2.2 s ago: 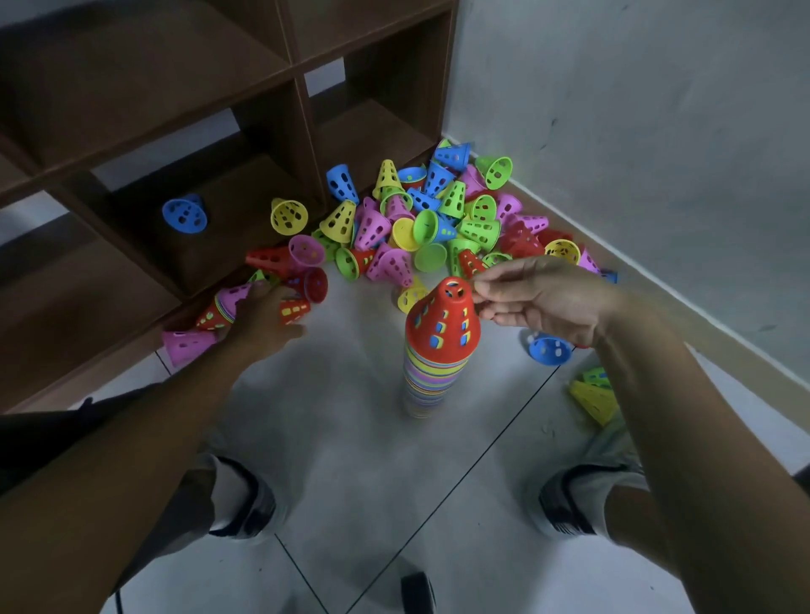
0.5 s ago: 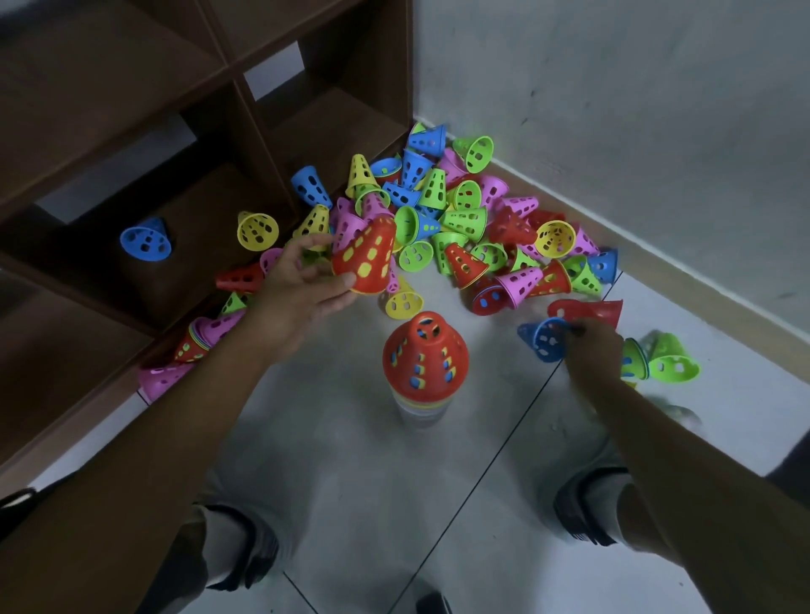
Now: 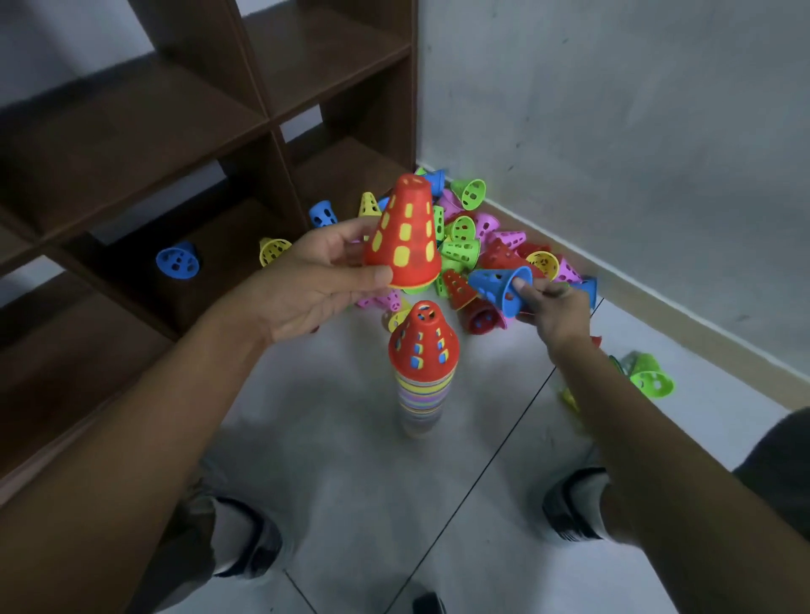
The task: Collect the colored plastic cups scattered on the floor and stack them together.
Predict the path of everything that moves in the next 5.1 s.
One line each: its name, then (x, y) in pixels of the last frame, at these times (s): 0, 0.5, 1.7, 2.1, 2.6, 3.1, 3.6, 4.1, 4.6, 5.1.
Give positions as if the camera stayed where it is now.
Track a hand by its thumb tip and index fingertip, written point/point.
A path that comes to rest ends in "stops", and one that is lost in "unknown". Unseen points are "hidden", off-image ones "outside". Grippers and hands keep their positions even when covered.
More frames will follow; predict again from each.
red cup with yellow cup nested inside: (405, 234) (425, 327) (421, 354) hidden hidden hidden hidden hidden hidden hidden
blue perforated cup: (501, 287) (490, 219) (414, 286) (421, 329) (422, 355) hidden hidden hidden hidden hidden
red perforated cup: (501, 257) (513, 188) (464, 195) (471, 180) (429, 300) (421, 335) (424, 344) stops
red cup with blue cup nested inside: (303, 316) (303, 316) (303, 316) (303, 316) (303, 316) (303, 316) (303, 316) (303, 316) (305, 332) (305, 341)
pink perforated cup: (295, 284) (295, 284) (295, 284) (295, 284) (295, 284) (295, 284) (295, 284) (295, 284) (295, 284) (306, 300)
left hand: (391, 276)/(402, 231) (418, 365)/(432, 296) (413, 253)/(408, 266) (433, 327)/(433, 293) (391, 347)/(399, 291) (304, 299)/(304, 283) (309, 318)/(301, 303) (305, 325)/(297, 289) (302, 329)/(294, 301) (296, 344)/(296, 323)
right hand: (516, 283)/(519, 291) (510, 215)/(505, 225) (496, 191)/(488, 197) (510, 183)/(508, 207) (459, 282)/(483, 313) (452, 316)/(465, 338) (477, 304)/(483, 289) (461, 311)/(474, 283) (454, 318)/(466, 282) (446, 305)/(458, 282)

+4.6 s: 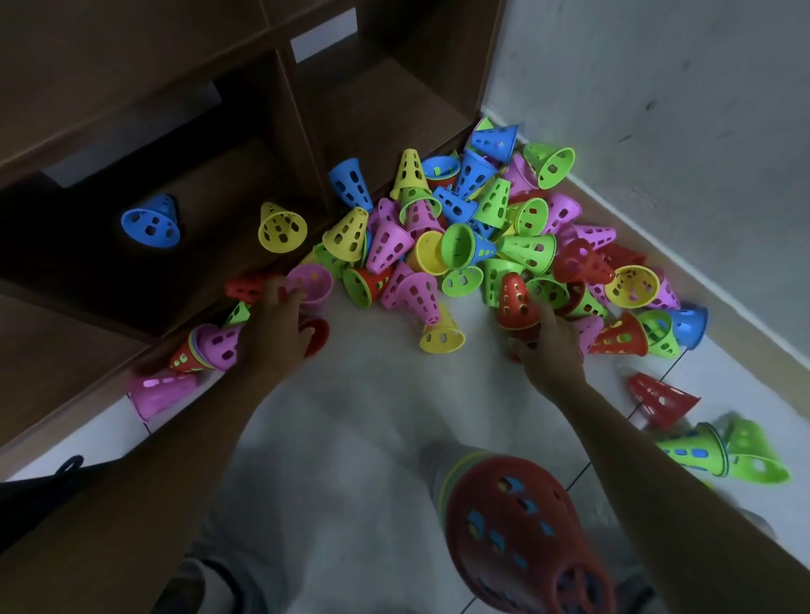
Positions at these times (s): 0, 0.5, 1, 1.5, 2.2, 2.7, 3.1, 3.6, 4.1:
red cup with yellow cup nested inside: (516, 303) (508, 306) (510, 313) (544, 302) (677, 299) (717, 529) (588, 567) outside outside
red cup with blue cup nested inside: (524, 342) (525, 344) (527, 346) (528, 349) (628, 410) outside outside (668, 555) hidden
red cup with blue cup nested inside: (313, 337) (312, 346) (320, 338) (363, 317) (400, 298) (407, 351) (400, 351) (404, 351) (414, 355)
pink perforated cup: (310, 284) (316, 301) (323, 301) (375, 283) (409, 264) (419, 319) (410, 320) (412, 317) (422, 323)
pink perforated cup: (587, 332) (580, 342) (578, 344) (565, 380) (606, 437) stops
red perforated cup: (251, 287) (263, 293) (277, 295) (270, 307) stops
left hand: (309, 334)/(300, 295) (300, 352)/(302, 323) (313, 323)/(308, 323) (362, 300)/(359, 306) (390, 285)/(392, 290) (396, 338)/(405, 349) (388, 343)/(395, 344) (391, 338)/(399, 338) (397, 347)/(401, 354)
right hand: (507, 345)/(531, 297) (498, 325)/(519, 295) (496, 335)/(522, 313) (527, 323)/(527, 326) (686, 365)/(602, 310) outside/(636, 438) outside/(576, 510) (602, 546)/(587, 453) outside

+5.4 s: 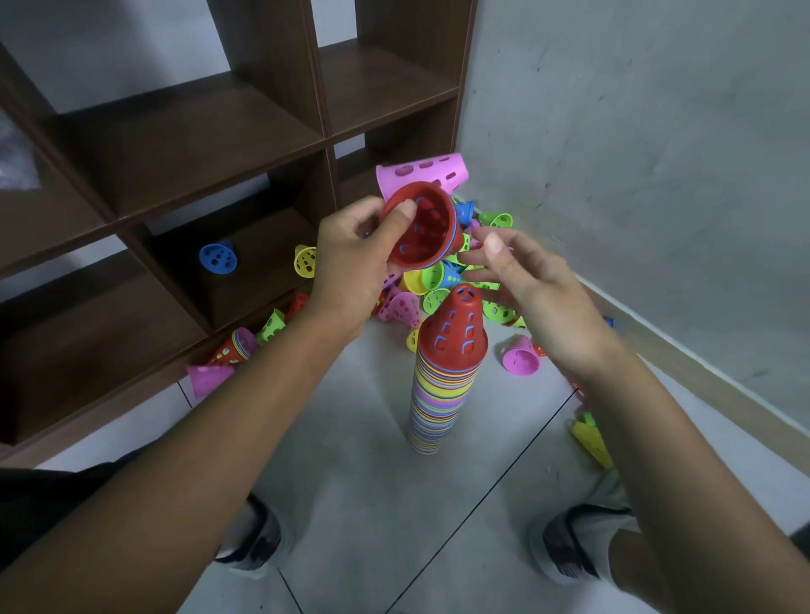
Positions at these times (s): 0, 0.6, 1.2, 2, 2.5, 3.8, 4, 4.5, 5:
red cup with blue cup nested inside: (419, 225) (461, 244) (470, 275) (454, 325) (454, 325) hidden hidden hidden hidden
pink perforated cup: (423, 173) (464, 166) (413, 180) (498, 223) (510, 240) (453, 339) stops
left hand: (408, 208)/(416, 215) (428, 184)/(450, 217) (397, 188)/(400, 214) (460, 237)/(456, 248) (424, 209)/(436, 230) (406, 271)/(407, 269) (410, 273)/(410, 267) (445, 285)/(445, 261) (449, 289)/(440, 276)
right hand: (483, 244)/(469, 239) (484, 231)/(479, 214) (460, 346)/(467, 206) (509, 214)/(505, 193) (519, 216)/(514, 194) (512, 266)/(500, 285) (496, 266)/(491, 284) (484, 294)/(496, 277) (461, 308)/(468, 288)

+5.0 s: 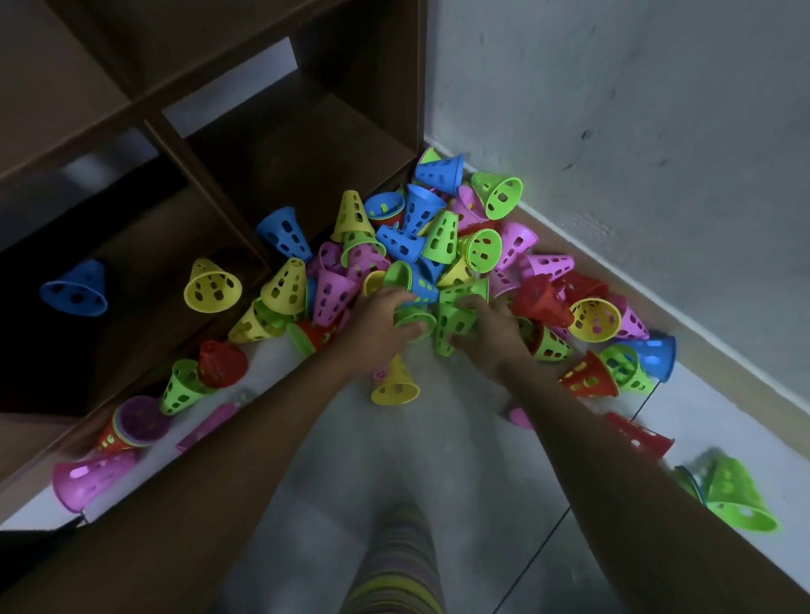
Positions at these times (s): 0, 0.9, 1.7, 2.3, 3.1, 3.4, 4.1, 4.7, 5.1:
blue cup with green cup nested inside: (411, 282) (406, 319) (366, 393) hidden hidden hidden hidden hidden hidden
green perforated cup: (453, 327) (462, 342) (477, 318) (595, 407) outside hidden hidden hidden hidden
green perforated cup: (464, 294) (487, 306) (510, 259) (622, 223) hidden hidden hidden hidden hidden
pink cup with green cup nested inside: (509, 324) (533, 321) (525, 361) (541, 594) outside hidden hidden hidden hidden
left hand: (426, 324)/(414, 295) (392, 319)/(395, 310) (356, 383)/(347, 267) unknown
right hand: (448, 339)/(457, 304) (478, 321)/(486, 344) (527, 289)/(503, 330) (752, 379)/(568, 375) outside unknown

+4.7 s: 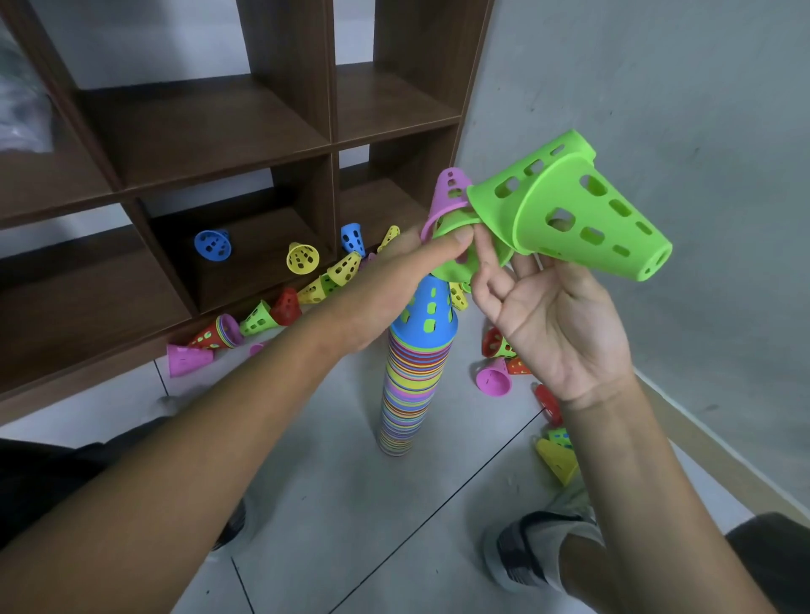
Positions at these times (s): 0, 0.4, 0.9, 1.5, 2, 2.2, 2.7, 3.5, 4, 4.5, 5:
green perforated cup: (585, 222) (587, 217) (596, 215) (505, 249) (493, 254) (482, 260) (460, 268) (435, 303) stops
green perforated cup: (519, 185) (527, 170) (522, 192) (460, 216) (438, 246) (435, 293) (443, 320) hidden hidden hidden hidden
pink cup with green cup nested inside: (452, 222) (445, 204) (440, 256) (426, 326) (426, 326) (426, 326) hidden hidden hidden hidden hidden
left hand: (474, 234)/(477, 234) (457, 192)/(463, 205) (450, 303)/(437, 261) (445, 266)/(446, 239) (451, 297)/(435, 248) (447, 313)/(439, 260) (448, 316)/(442, 273) (262, 240)/(259, 235) (238, 263)/(241, 240) (246, 254)/(232, 217) (242, 260)/(225, 240)
right hand: (528, 238)/(510, 216) (536, 231)/(516, 202) (546, 232)/(534, 224) (498, 259)/(473, 248) (501, 253)/(465, 246) (497, 259)/(463, 261) (486, 264)/(475, 281) (435, 252)/(431, 252) (342, 238)/(338, 231) (293, 261)/(276, 237) (299, 276)/(285, 261)

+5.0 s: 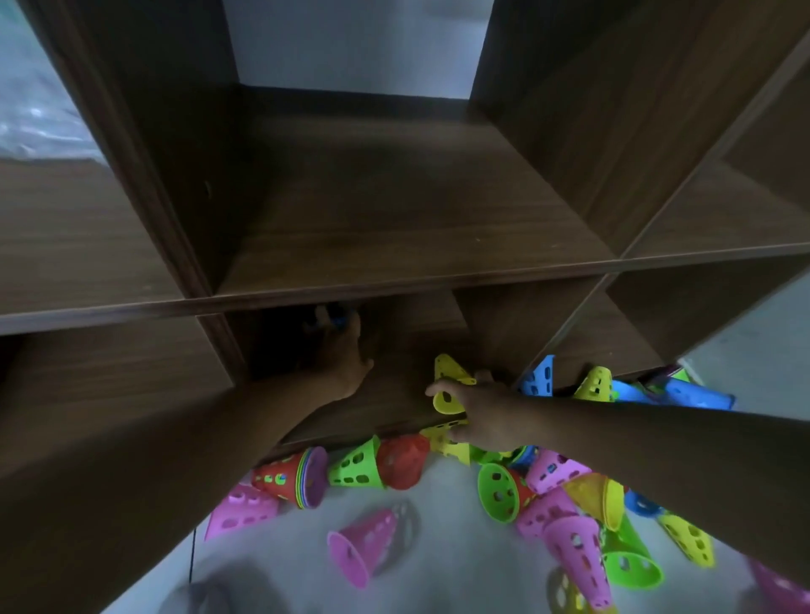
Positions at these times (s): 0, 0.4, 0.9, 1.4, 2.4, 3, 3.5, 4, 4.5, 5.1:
blue perforated cup: (332, 319) (389, 367) (569, 332) hidden hidden hidden hidden hidden hidden hidden
yellow perforated cup: (451, 382) (458, 390) outside hidden hidden hidden hidden hidden hidden hidden
pink cup with green rim: (613, 453) (613, 453) (613, 453) (613, 453) (613, 453) (613, 453) (613, 453) (613, 453) (601, 445) (588, 421)
left hand: (365, 361)/(352, 322) (401, 387)/(383, 351) (729, 369)/(614, 315) unknown
right hand: (445, 433)/(428, 391) (441, 422)/(444, 415) outside unknown

